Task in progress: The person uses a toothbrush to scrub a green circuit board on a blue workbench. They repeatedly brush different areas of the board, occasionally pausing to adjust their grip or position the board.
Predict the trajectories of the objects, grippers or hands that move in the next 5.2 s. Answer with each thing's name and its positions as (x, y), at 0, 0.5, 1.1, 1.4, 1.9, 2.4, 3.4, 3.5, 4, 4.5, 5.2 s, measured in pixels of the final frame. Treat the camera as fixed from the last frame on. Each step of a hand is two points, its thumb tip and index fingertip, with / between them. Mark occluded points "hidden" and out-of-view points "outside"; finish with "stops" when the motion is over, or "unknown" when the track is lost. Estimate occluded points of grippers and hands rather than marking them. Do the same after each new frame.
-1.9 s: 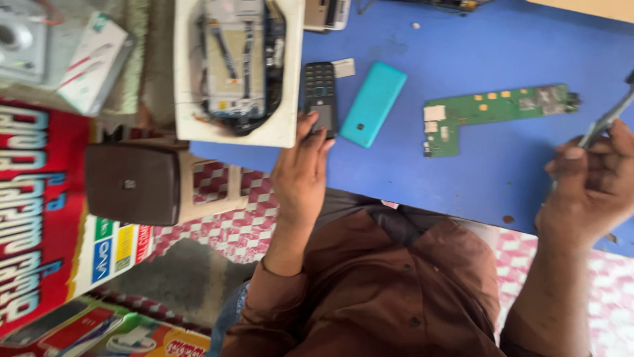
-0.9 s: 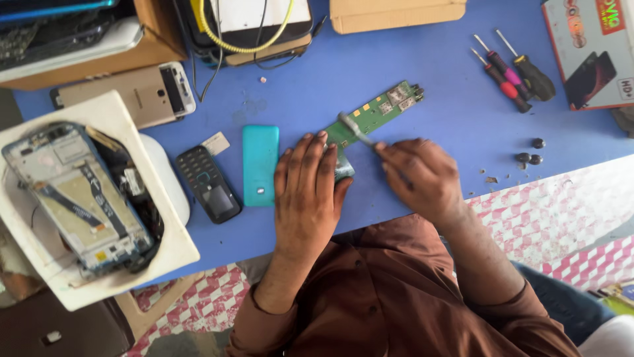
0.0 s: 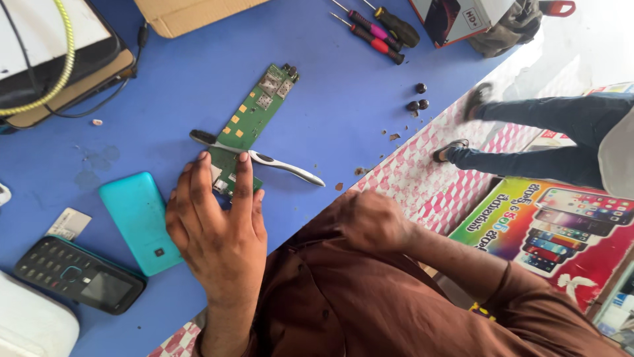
grey and white toothbrush: (258, 157) (256, 164) (253, 162) (253, 164) (257, 163) (256, 162) (249, 163) (250, 162) (238, 162) (223, 159) (296, 132)
green L-shaped circuit board: (250, 121) (244, 123) (242, 121) (242, 123) (245, 122) (243, 120) (245, 124) (246, 120) (226, 119) (209, 114) (264, 112)
left hand: (260, 191)/(242, 151) (254, 194)/(250, 155) (251, 191)/(246, 157) (253, 197)/(246, 156) (257, 191)/(247, 155) (258, 190)/(247, 151) (254, 190)/(244, 158) (253, 190)/(243, 158) (241, 188)/(236, 157) (226, 183)/(222, 152) (286, 184)/(242, 149)
right hand: (337, 229)/(334, 215) (333, 183)/(330, 178) (431, 134)/(434, 128) (419, 118)/(424, 99) (460, 206)/(457, 199) (467, 353)/outside (412, 125)/(416, 108) (410, 125)/(417, 110) outside/(542, 346) (443, 244)/(422, 230) (321, 157)/(306, 130)

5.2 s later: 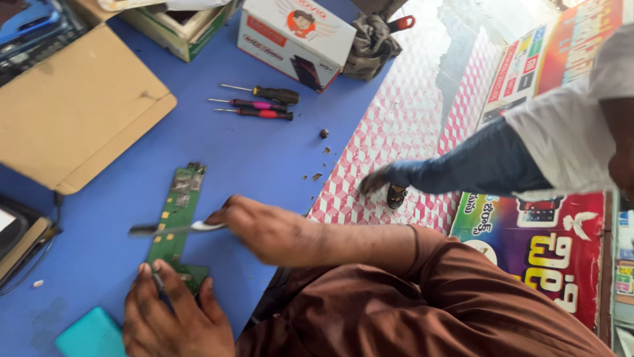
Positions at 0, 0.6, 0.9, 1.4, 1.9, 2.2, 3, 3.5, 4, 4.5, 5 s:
grey and white toothbrush: (203, 226) (221, 205) (219, 209) (233, 170) (237, 166) (245, 163) (254, 162) (247, 160) (235, 165) (239, 133) (231, 171)
green L-shaped circuit board: (176, 220) (165, 238) (163, 237) (169, 233) (173, 232) (176, 238) (170, 255) (169, 253) (166, 245) (176, 244) (163, 241)
left hand: (208, 274)/(158, 265) (205, 279)/(142, 282) (204, 280)/(144, 282) (207, 280)/(149, 278) (213, 279)/(153, 277) (214, 282)/(152, 286) (208, 289)/(153, 302) (208, 287)/(152, 296) (211, 284)/(152, 293) (222, 285)/(142, 298) (203, 287)/(135, 295)
right hand: (237, 233)/(211, 220) (251, 204)/(214, 203) (233, 203)/(213, 207) (250, 174)/(222, 172) (250, 165)/(230, 160) (256, 160)/(236, 154) (249, 152)/(253, 164) (248, 155)/(250, 164) (248, 166)/(234, 161) (249, 144)/(240, 130) (249, 173)/(228, 167)

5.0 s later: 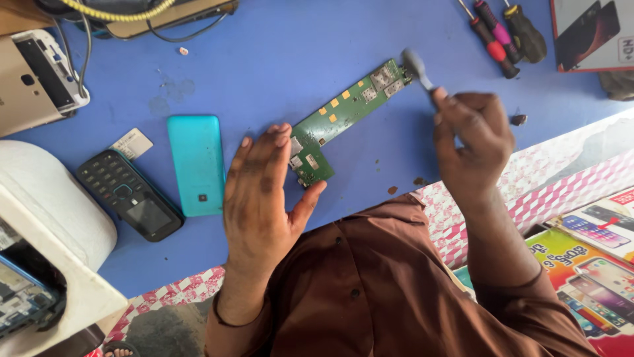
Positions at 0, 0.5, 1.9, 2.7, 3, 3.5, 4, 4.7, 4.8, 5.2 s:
grey and white toothbrush: (436, 97) (417, 116) (408, 93) (425, 92) (422, 85) (423, 91) (423, 91) stops
green L-shaped circuit board: (344, 110) (341, 107) (343, 110) (348, 124) (349, 133) (354, 139) (356, 146) (355, 141) stops
left hand: (325, 179)/(283, 136) (320, 176)/(300, 146) (322, 183)/(301, 146) (332, 195)/(297, 148) (317, 197)/(296, 176) (305, 198)/(299, 190) (306, 200)/(305, 195) (308, 195)/(305, 187) (306, 194)/(302, 186) (304, 194)/(299, 184)
right hand: (444, 115)/(443, 92) (428, 120)/(434, 128) (414, 102)/(415, 75) (424, 100)/(431, 82) (423, 96)/(429, 77) (427, 99)/(432, 82) (425, 101)/(431, 86) (433, 105)/(434, 86) (430, 106)/(433, 87) (426, 107)/(430, 91)

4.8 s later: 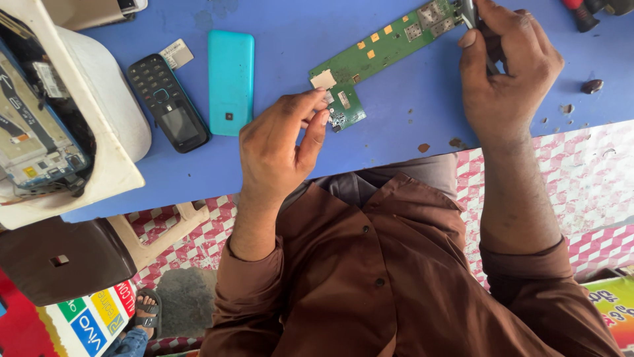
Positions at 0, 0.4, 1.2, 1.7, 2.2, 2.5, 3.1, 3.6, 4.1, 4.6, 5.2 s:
grey and white toothbrush: (470, 20) (465, 22) (470, 16) (468, 17) (468, 11) (444, 31) (456, 32) (479, 37) (482, 52) (473, 74) (517, 48)
green L-shaped circuit board: (381, 48) (381, 49) (386, 48) (385, 48) (383, 48) (382, 48) (385, 54) (388, 62) (386, 64) (394, 54) (406, 55)
left hand: (326, 109)/(321, 92) (324, 109)/(319, 91) (329, 106)/(323, 87) (331, 106)/(325, 87) (328, 105)/(318, 86) (328, 110)/(316, 90) (337, 112)/(329, 93) (351, 116)/(346, 100) (360, 121)/(355, 92) (384, 129)/(372, 80) (377, 126)/(366, 72)
right hand: (476, 38)/(480, 10) (471, 39)/(477, 15) (475, 37)/(480, 10) (476, 36)/(478, 12) (471, 39)/(473, 12) (456, 45)/(456, 21) (458, 50)/(467, 23) (477, 50)/(496, 17) (479, 68)/(500, 36) (467, 94)/(473, 66) (505, 65)/(511, 49)

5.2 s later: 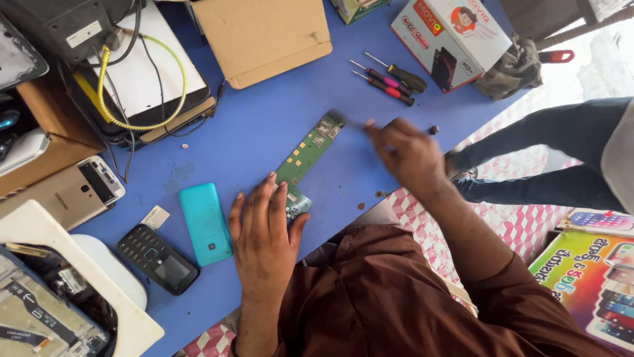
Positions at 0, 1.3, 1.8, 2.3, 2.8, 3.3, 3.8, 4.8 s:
grey and white toothbrush: (369, 129) (336, 133) (342, 127) (349, 122) (367, 129) (347, 119) (339, 116) (347, 103)
left hand: (308, 216)/(281, 186) (303, 217)/(282, 197) (303, 218)/(279, 195) (300, 221)/(273, 195) (302, 217)/(273, 194) (314, 223)/(299, 211) outside (336, 332)/(338, 324)
right hand: (367, 141)/(366, 130) (343, 141)/(339, 121) (349, 132)/(343, 115) (357, 129)/(352, 117) (357, 123)/(362, 127) (354, 127)/(348, 112) (350, 125)/(343, 111) (351, 115)/(349, 98)

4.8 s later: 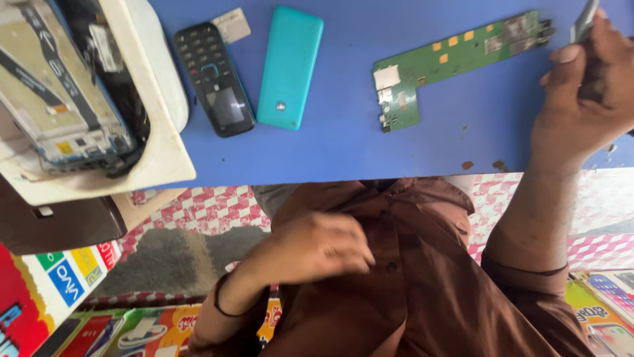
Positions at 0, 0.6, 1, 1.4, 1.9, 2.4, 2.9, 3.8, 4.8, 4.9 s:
grey and white toothbrush: (580, 32) (571, 48) (562, 66) (570, 108) (583, 106) (552, 113) (581, 105) (518, 108) (521, 111) (482, 121)
green L-shaped circuit board: (457, 55) (457, 55) (457, 55) (457, 55) (480, 69) (483, 69) (479, 57) (479, 52) (487, 58) (487, 59)
left hand: (363, 270)/(367, 263) (347, 166)/(347, 158) (376, 196)/(368, 174) (437, 213)/(450, 173) (425, 129)/(436, 76) (426, 129)/(441, 76) (436, 116)/(445, 68) (437, 118)/(439, 61) stops
right hand: (568, 55)/(589, 27) (563, 58)/(584, 37) (559, 86)/(587, 59) (564, 122)/(587, 98) (578, 121)/(597, 102) (543, 122)/(556, 101) (549, 120)/(559, 107) (487, 141)/(511, 111) (521, 130)/(535, 97) (493, 138)/(505, 106)

